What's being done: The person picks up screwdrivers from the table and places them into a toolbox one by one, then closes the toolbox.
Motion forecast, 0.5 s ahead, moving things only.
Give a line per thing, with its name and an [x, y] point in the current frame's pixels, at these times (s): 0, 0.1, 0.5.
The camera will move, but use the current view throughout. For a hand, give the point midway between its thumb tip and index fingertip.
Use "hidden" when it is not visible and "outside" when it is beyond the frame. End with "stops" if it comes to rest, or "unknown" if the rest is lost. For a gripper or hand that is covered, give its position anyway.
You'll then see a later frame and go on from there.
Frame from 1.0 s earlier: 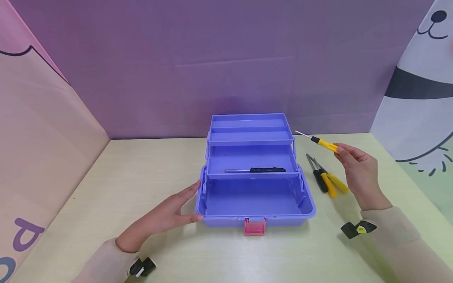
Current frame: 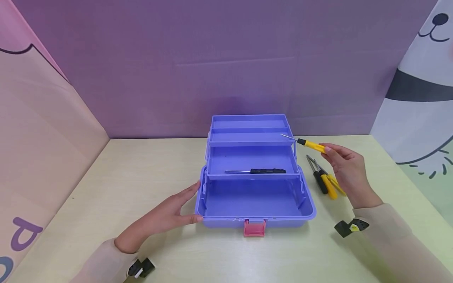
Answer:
yellow screwdriver with black collar: [306, 143] [303, 143] [295, 148]
right hand: [313, 145] [311, 145] [303, 148]

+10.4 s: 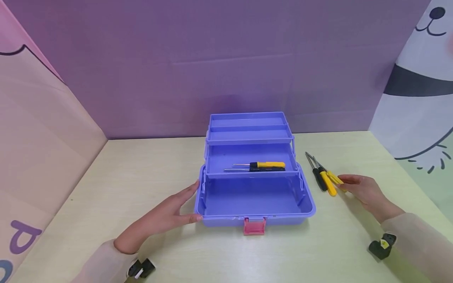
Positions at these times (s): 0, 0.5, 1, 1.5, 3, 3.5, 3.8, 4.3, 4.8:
long all-yellow-handled screwdriver: [328, 173] [329, 173] [329, 173] [333, 167] [342, 160] [338, 157] [336, 156] [336, 150] [333, 147]
right hand: [328, 179] [328, 182] [331, 181] [336, 171] [354, 164] [350, 161] [348, 161] [348, 157] [345, 154]

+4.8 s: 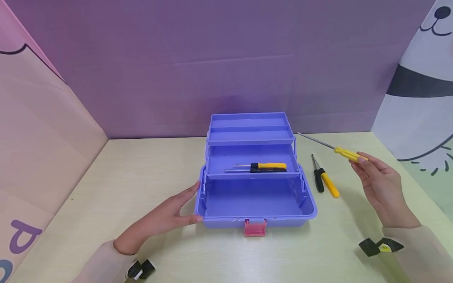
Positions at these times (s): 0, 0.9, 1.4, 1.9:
long all-yellow-handled screwdriver: [335, 149] [316, 148] [304, 150] hidden
right hand: [348, 155] [329, 151] [318, 152] unknown

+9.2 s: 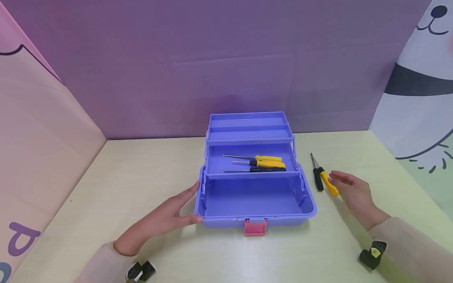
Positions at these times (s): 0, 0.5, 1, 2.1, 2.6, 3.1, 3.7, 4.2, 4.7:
yellow screwdriver with black collar: [323, 173] [323, 173] [323, 173] [327, 170] [326, 172] [327, 169] [325, 165] [322, 164] [323, 161]
right hand: [321, 174] [320, 179] [320, 182] [329, 177] [327, 177] [327, 175] [329, 171] stops

